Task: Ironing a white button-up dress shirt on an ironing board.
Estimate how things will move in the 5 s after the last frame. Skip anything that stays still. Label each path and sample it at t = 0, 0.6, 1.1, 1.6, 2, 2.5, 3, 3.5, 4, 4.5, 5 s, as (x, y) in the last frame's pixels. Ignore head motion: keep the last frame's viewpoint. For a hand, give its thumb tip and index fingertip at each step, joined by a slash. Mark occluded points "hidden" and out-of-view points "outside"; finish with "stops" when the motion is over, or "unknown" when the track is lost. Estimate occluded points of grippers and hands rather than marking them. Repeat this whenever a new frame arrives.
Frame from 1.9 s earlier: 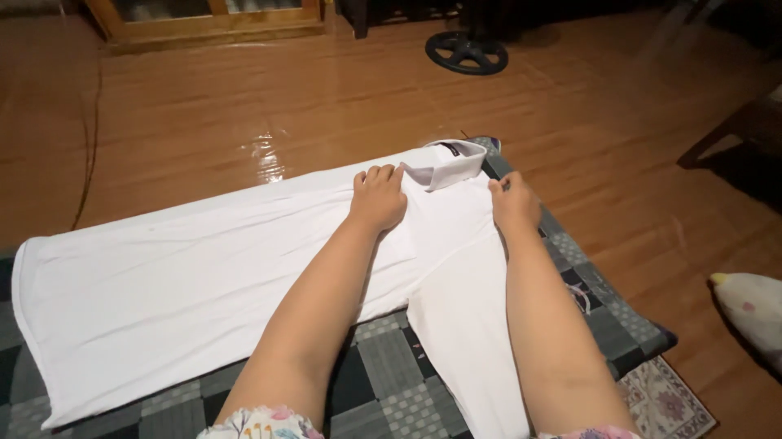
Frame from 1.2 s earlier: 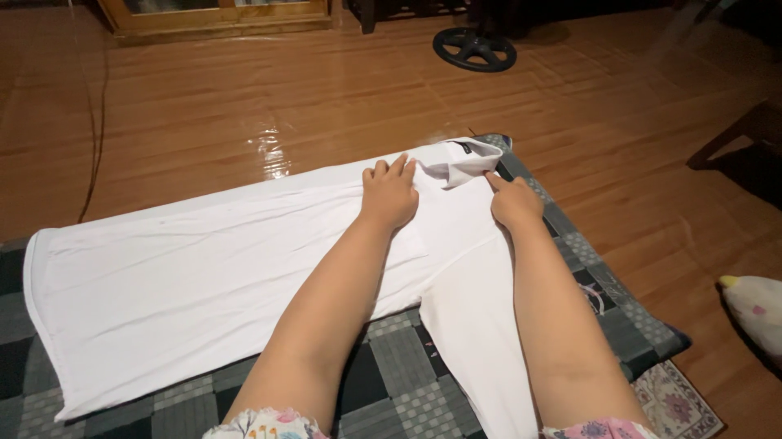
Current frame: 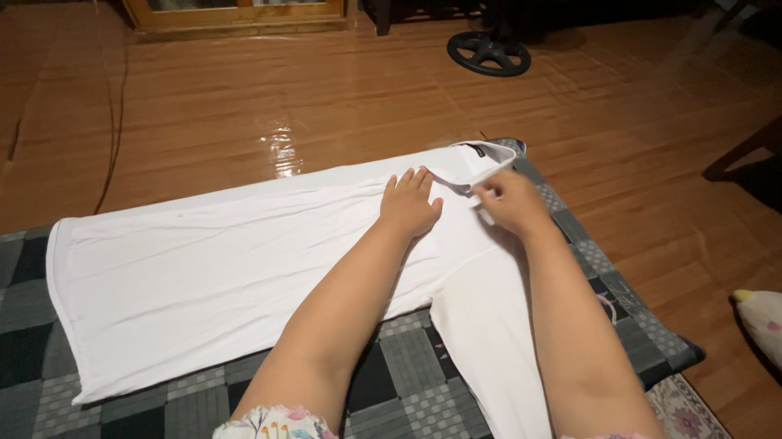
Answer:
white dress shirt: (299, 250) (303, 261) (303, 261) (321, 265) (320, 259) (340, 249) (327, 252) stops
left hand: (440, 200)/(429, 178) (429, 201)/(416, 178) (346, 193)/(343, 176) (284, 200)/(272, 202) (217, 210)/(197, 211) (87, 225)/(72, 219) (429, 256)/(417, 215) (211, 244)/(194, 213) (293, 258)/(278, 218) (227, 288)/(205, 247) (60, 358)/(7, 318)
right hand: (479, 193)/(484, 190) (457, 197)/(451, 179) (451, 193)/(451, 175) (455, 191)/(450, 171) (447, 191)/(446, 168) (451, 195)/(451, 171) (441, 191)/(450, 168) (443, 191)/(452, 169) (443, 192)/(452, 167) (441, 192)/(449, 170) (430, 186)/(437, 181)

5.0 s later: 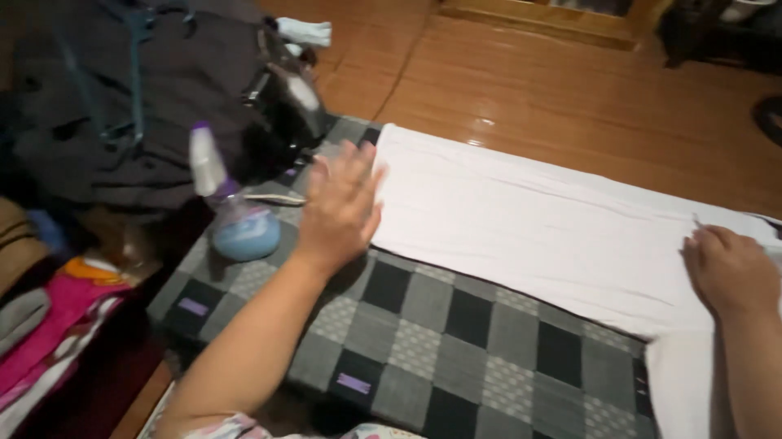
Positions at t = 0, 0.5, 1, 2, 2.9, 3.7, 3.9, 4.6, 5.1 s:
spray bottle with blue liquid: (233, 207) (254, 202) (482, 238) (396, 192) (220, 199) (231, 216) stops
black clothes iron: (283, 107) (283, 107) (283, 107) (283, 107) (283, 107) (283, 107) (280, 99) (497, 173) (513, 181)
braided iron power cord: (281, 199) (281, 199) (281, 199) (281, 199) (281, 199) (281, 199) (281, 199) (372, 171) (360, 190)
left hand: (380, 204)/(384, 164) (260, 186)/(241, 158) (580, 225)/(535, 224) (469, 176)/(454, 185) (206, 154)/(172, 143) (286, 153)/(237, 149) (273, 134)/(258, 137) (542, 155)/(502, 146) (578, 156)/(536, 154)
right hand: (695, 235)/(705, 235) (586, 239)/(592, 209) (778, 312)/outside (702, 308)/(707, 275) (481, 247)/(480, 207) (528, 207)/(541, 179) (544, 221)/(551, 200) (647, 250)/(651, 232) (666, 245)/(672, 235)

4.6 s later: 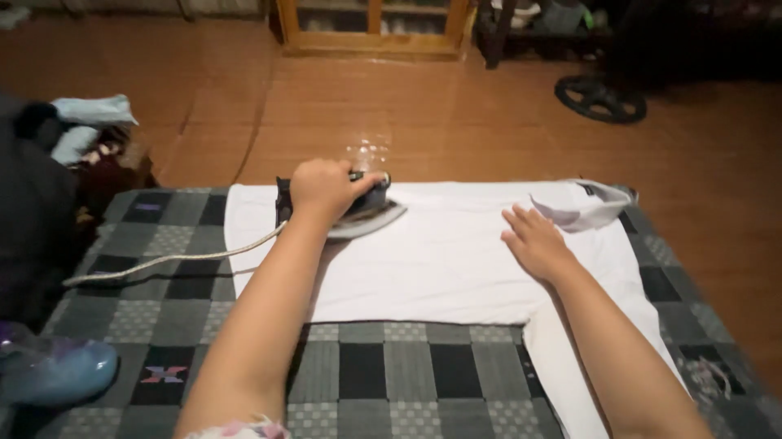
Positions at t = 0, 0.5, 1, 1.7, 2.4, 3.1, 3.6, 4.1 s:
white dress shirt: (428, 254) (428, 254) (428, 254) (428, 254) (419, 255) (414, 255) (420, 256) (413, 264)
black clothes iron: (345, 207) (371, 206) (273, 209) (269, 206) (302, 207) (439, 241) (427, 236) (313, 259)
braided iron power cord: (181, 257) (195, 272) (146, 278) (141, 276) (137, 254) (216, 265) (203, 285) (89, 342)
left hand: (379, 179)/(344, 178) (417, 169)/(383, 175) (305, 182)/(269, 181) (302, 173)/(268, 179) (352, 172)/(311, 182) (495, 221)/(457, 217) (478, 203)/(439, 218) (356, 221)/(322, 234)
right hand: (502, 233)/(503, 214) (515, 224)/(520, 212) (554, 226)/(561, 214) (543, 233)/(561, 207) (583, 236)/(558, 215) (585, 235)/(576, 231) (565, 230)/(577, 229) (531, 234)/(535, 235)

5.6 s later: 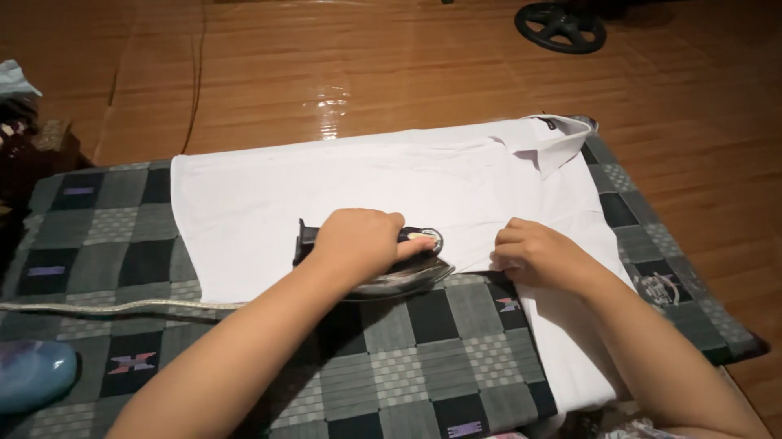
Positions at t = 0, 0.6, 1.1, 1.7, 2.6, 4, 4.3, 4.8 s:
black clothes iron: (373, 260) (380, 268) (420, 269) (393, 260) (238, 216) (468, 184) (475, 181) (475, 189)
braided iron power cord: (128, 305) (116, 335) (160, 318) (63, 342) (70, 308) (271, 228) (207, 239) (249, 222)
left hand: (428, 243)/(387, 241) (426, 241)/(391, 245) (466, 239)/(436, 241) (433, 236)/(407, 235) (244, 164)/(219, 184) (523, 153)/(484, 158) (515, 145)/(494, 137) (147, 213)/(147, 222)
right hand: (507, 272)/(506, 268) (511, 283)/(516, 272) (510, 287)/(514, 279) (577, 192)/(607, 192) (593, 185)/(591, 160) (595, 206)/(602, 177) (604, 210)/(603, 184) (561, 186)/(563, 163)

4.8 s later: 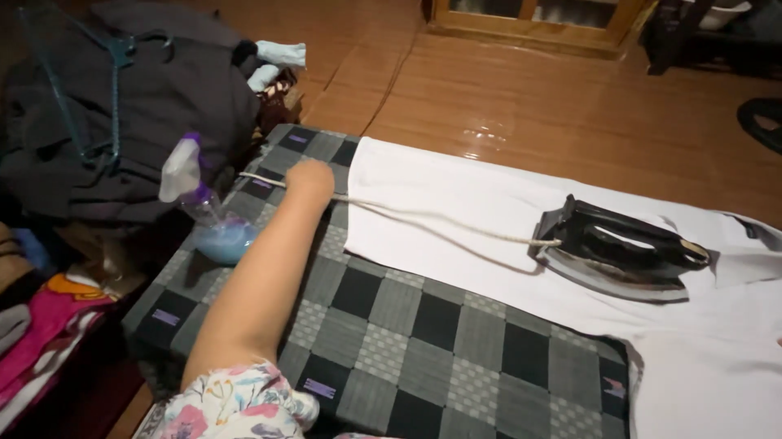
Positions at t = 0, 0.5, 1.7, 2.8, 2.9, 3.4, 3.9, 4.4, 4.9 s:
white dress shirt: (544, 244) (544, 244) (544, 244) (529, 233) (526, 230) (537, 234) (539, 233) (546, 230) (545, 236)
black clothes iron: (621, 254) (621, 254) (621, 254) (684, 262) (690, 264) (708, 264) (712, 261) (721, 259) (706, 261)
braided iron power cord: (385, 209) (370, 193) (385, 216) (417, 218) (417, 221) (437, 235) (438, 238) (433, 231) (422, 225)
left hand: (321, 174)/(317, 182) (325, 181)/(319, 184) (553, 186)/(552, 176) (758, 250)/(708, 247) (773, 254)/(720, 249) outside/(738, 253) outside/(743, 247) outside/(751, 252) outside/(732, 236)
right hand: (717, 292)/(729, 268) (714, 298)/(714, 276) (708, 294)/(711, 271) (754, 336)/(770, 311) (745, 335)/(770, 317) (746, 333)/(776, 329) (739, 373)/(774, 361) (750, 348)/outside (751, 332)/outside

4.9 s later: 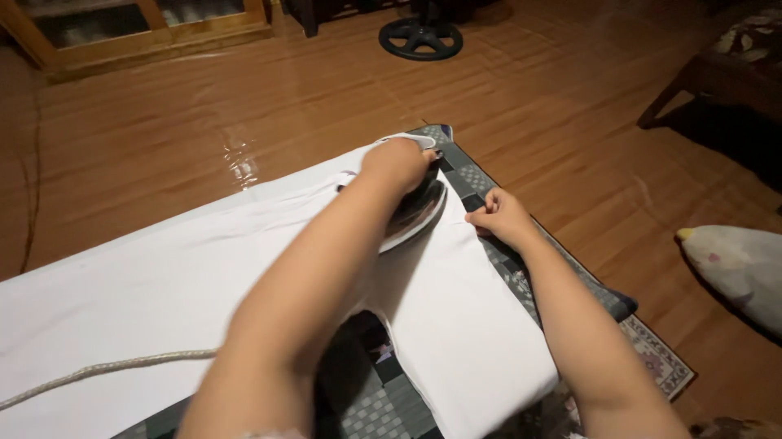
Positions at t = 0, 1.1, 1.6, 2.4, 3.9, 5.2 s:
white dress shirt: (269, 268) (250, 287) (256, 289) (243, 290) (240, 286) (259, 285)
black clothes iron: (401, 201) (330, 217) (339, 216) (365, 230) (401, 201) (310, 194)
braided iron power cord: (110, 366) (43, 373) (53, 381) (55, 380) (90, 384) (39, 353)
left hand: (434, 154)/(410, 165) (358, 182)/(337, 187) (372, 172)/(353, 182) (398, 194)/(374, 201) (435, 140)/(416, 156) (338, 151)/(317, 158)
right hand: (468, 218)/(491, 206) (428, 165)/(417, 147) (433, 155)/(438, 139) (460, 218)/(464, 194) (469, 222)/(476, 197) (419, 199)/(408, 164)

